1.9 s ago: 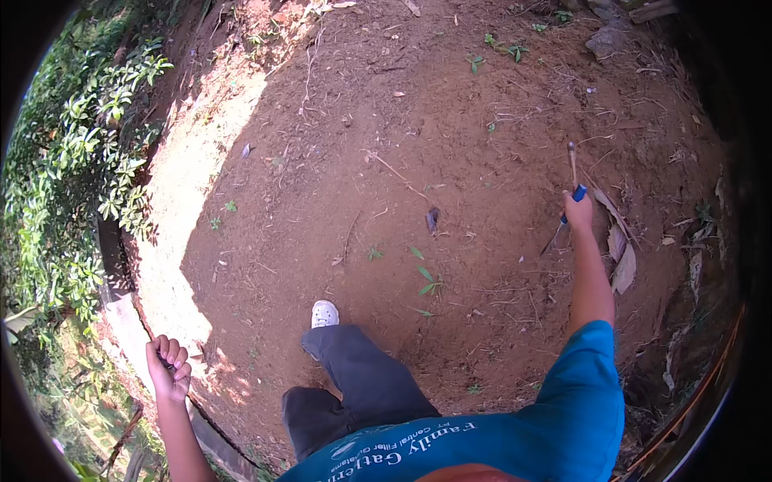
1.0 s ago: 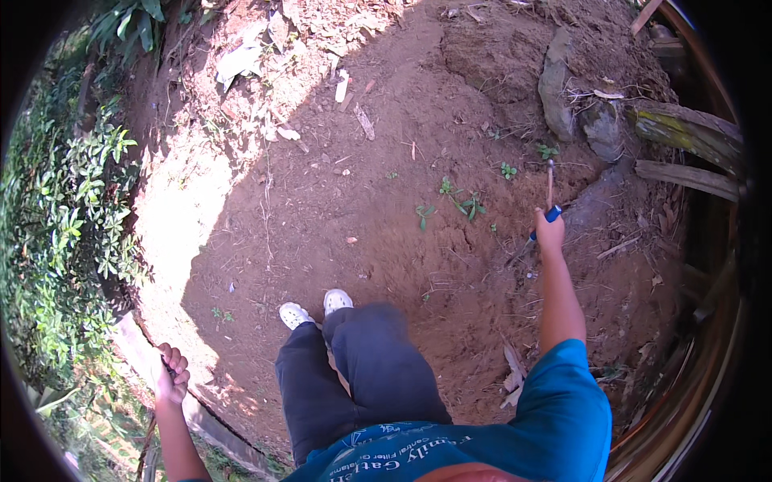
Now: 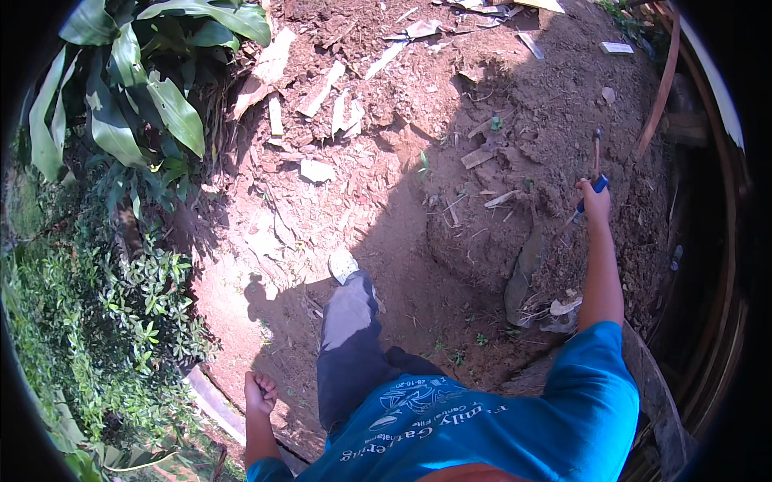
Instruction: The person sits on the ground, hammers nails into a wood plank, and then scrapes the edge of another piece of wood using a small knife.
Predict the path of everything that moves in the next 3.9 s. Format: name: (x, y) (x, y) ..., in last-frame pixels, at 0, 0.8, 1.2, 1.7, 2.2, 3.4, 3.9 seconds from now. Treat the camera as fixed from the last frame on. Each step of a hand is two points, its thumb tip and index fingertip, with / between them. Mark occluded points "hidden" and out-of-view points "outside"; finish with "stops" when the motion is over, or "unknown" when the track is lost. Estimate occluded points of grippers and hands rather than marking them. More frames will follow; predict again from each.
wooden-handled hammer: (596, 154) (609, 128) (597, 95) (576, 84) (572, 82) (569, 84) (558, 26)
blue-handled knife: (586, 200) (594, 153) (587, 112) (564, 103) (557, 99) (552, 98) (537, 37)
left hand: (255, 371)/(257, 381) (258, 8)/(251, 13) outside/(198, 0) outside outside outside outside
right hand: (583, 180)/(584, 183) (593, 138)/(598, 147) (580, 100)/(589, 112) (559, 88)/(566, 101) (555, 85)/(566, 97) (552, 84)/(562, 97) (538, 26)/(548, 33)

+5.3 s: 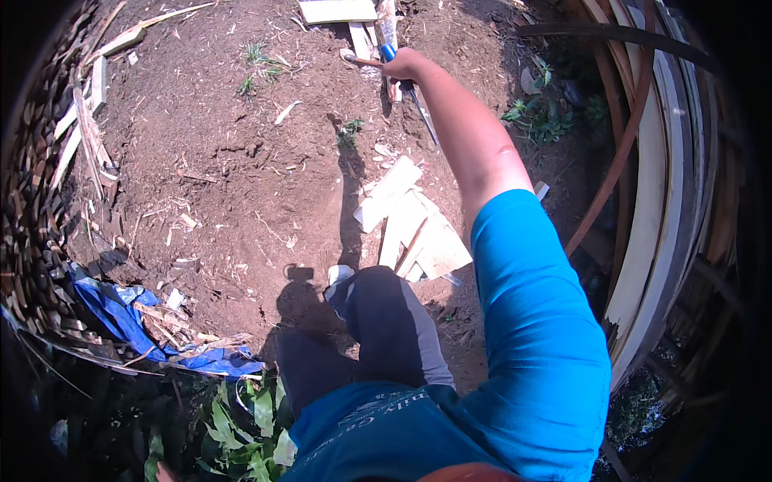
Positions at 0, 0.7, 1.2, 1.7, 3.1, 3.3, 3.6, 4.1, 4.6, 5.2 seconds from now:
wooden-handled hammer: (370, 63) (511, 29) (525, 16) outside (242, 92) (250, 122) (260, 186) hidden hidden hidden
blue-handled knife: (404, 84) (530, 56) (557, 39) outside (273, 56) (270, 87) (269, 164) (265, 157) (259, 147) (271, 111)
bunch of nails: hidden hidden hidden hidden (577, 220) (502, 217) (444, 248) hidden hidden hidden
left hand: (152, 456)/(163, 466) (255, 191)/(254, 203) (287, 178)/(285, 186) (545, 148)/(570, 155) (554, 238)/(567, 224) (479, 232)/(489, 219) (428, 257)/(436, 249) unknown
right hand: (386, 72)/(394, 76) (519, 39)/(522, 46) (538, 25)/(537, 29) outside (261, 77)/(260, 73) (264, 111)/(257, 107) (274, 178)/(260, 181) unknown

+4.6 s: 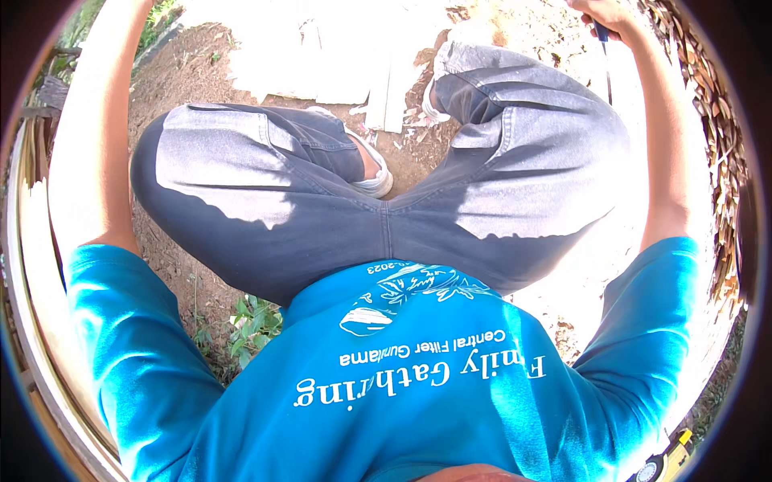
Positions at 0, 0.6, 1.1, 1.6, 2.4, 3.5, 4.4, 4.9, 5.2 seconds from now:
wooden-handled hammer: hidden hidden hidden hidden hidden hidden hidden (563, 1) outside
blue-handled knife: (602, 34) (576, 101) hidden hidden hidden hidden hidden hidden hidden
bunch of nails: hidden hidden (168, 199) (225, 233) (251, 248) hidden hidden hidden hidden
short pale wood batten: (318, 59) (318, 59) hidden hidden hidden (318, 56) (318, 35) (320, 0) (369, 4)
right hand: outside/(578, 2) (567, 85)/(571, 92) (570, 121)/(569, 117) (565, 106)/(572, 109) (559, 104)/(566, 106) (548, 110)/(555, 116) (563, 126)/(568, 132) outside outside

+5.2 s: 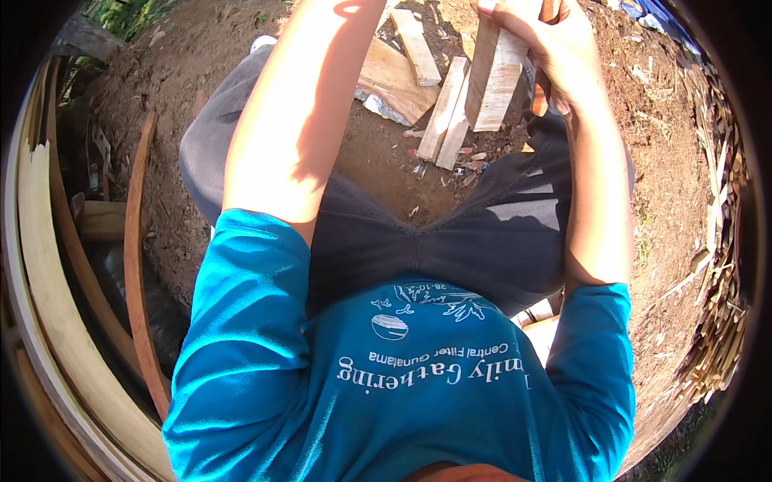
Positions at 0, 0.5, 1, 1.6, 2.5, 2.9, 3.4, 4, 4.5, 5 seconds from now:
wooden-handled hammer: (546, 36) (561, 67) (563, 78) (581, 91) (551, 92) (551, 87) (690, 187) (626, 196) hidden hidden
wide wooden plank: (386, 78) (355, 74) (328, 34) (386, 114) (397, 118) (390, 103) (394, 104) (405, 106) (419, 117) (434, 133)
short pale wood batten: (497, 70) (524, 64) (525, 81) (543, 94) (507, 81) (510, 77) (692, 159) (601, 227) (581, 263) (589, 242)
left hand: outside (335, 65)/(332, 73) (383, 14)/(382, 5) (413, 153)/(425, 131) (414, 88)/(386, 81) (406, 84)/(381, 71) (407, 113)/(417, 105) (400, 96)/(373, 69) (429, 79)/(404, 79) (390, 15)/(382, 10)
right hand: outside outside (548, 6)/outside (561, 12)/(563, 7) (530, 20)/(535, 17) (534, 7)/(542, 11) (715, 152)/(713, 166) (599, 205)/(618, 215) (609, 214)/(613, 219) (614, 198)/(611, 199)

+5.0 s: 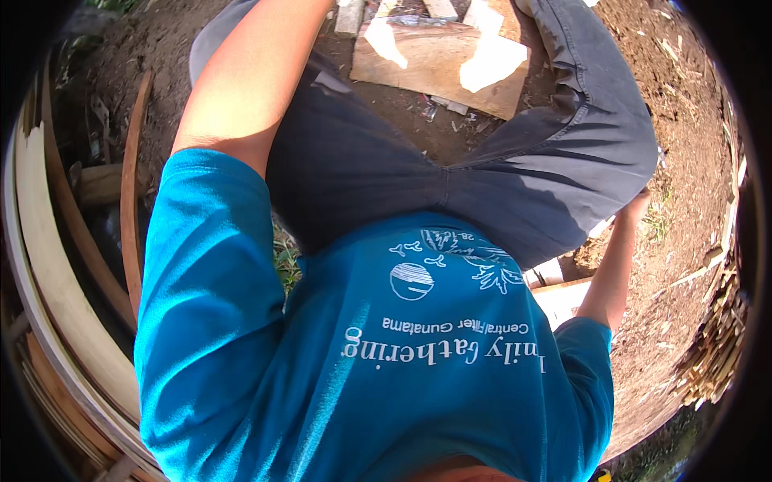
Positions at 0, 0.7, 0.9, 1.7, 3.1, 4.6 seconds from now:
short pale wood batten: (606, 223) (631, 176) (641, 205) hidden hidden (673, 186)
single nail: hidden hidden hidden (66, 104) hidden (535, 49)
left hand: outside (275, 188)/(266, 176) (268, 186)/(263, 178) (85, 107)/(111, 122) outside (529, 38)/(532, 37)
right hand: (637, 184)/(635, 185) (630, 168)/(637, 176) (645, 191)/(651, 204) (730, 230)/(729, 210) (676, 58)/(670, 58) (576, 43)/(585, 41)

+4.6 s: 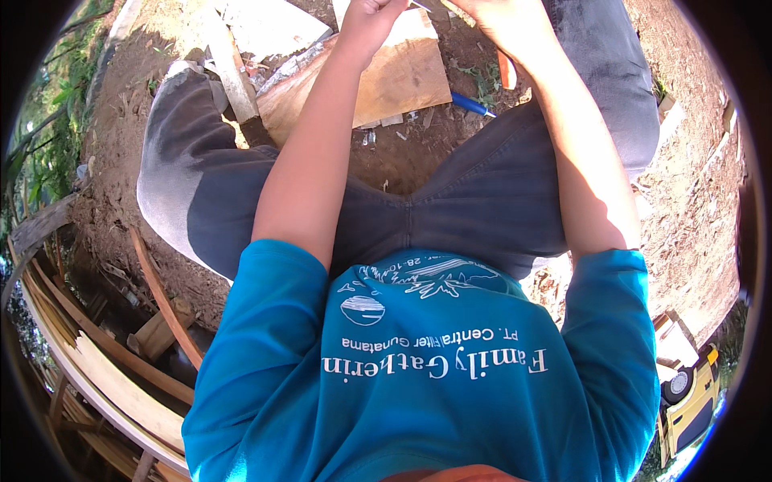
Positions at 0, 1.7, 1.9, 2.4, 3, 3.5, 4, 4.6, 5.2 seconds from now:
wooden-handled hammer: (507, 66) (483, 59) (475, 57) hidden hidden (433, 7) (518, 25) (646, 382) hidden
left hand: (403, 1)/outside (363, 31)/(342, 38) (349, 19)/(332, 27) (370, 27)/(357, 9) (402, 17)/(403, 7) (394, 7)/(399, 6) (324, 41)/(329, 45) (344, 53)/(302, 34) (345, 48)/(313, 30)
right hand: outside (439, 3)/outside outside (423, 4)/outside (412, 11)/(422, 2) (412, 13)/(421, 1) (475, 14)/(488, 21) (654, 370)/(660, 358) (682, 295)/(680, 278)

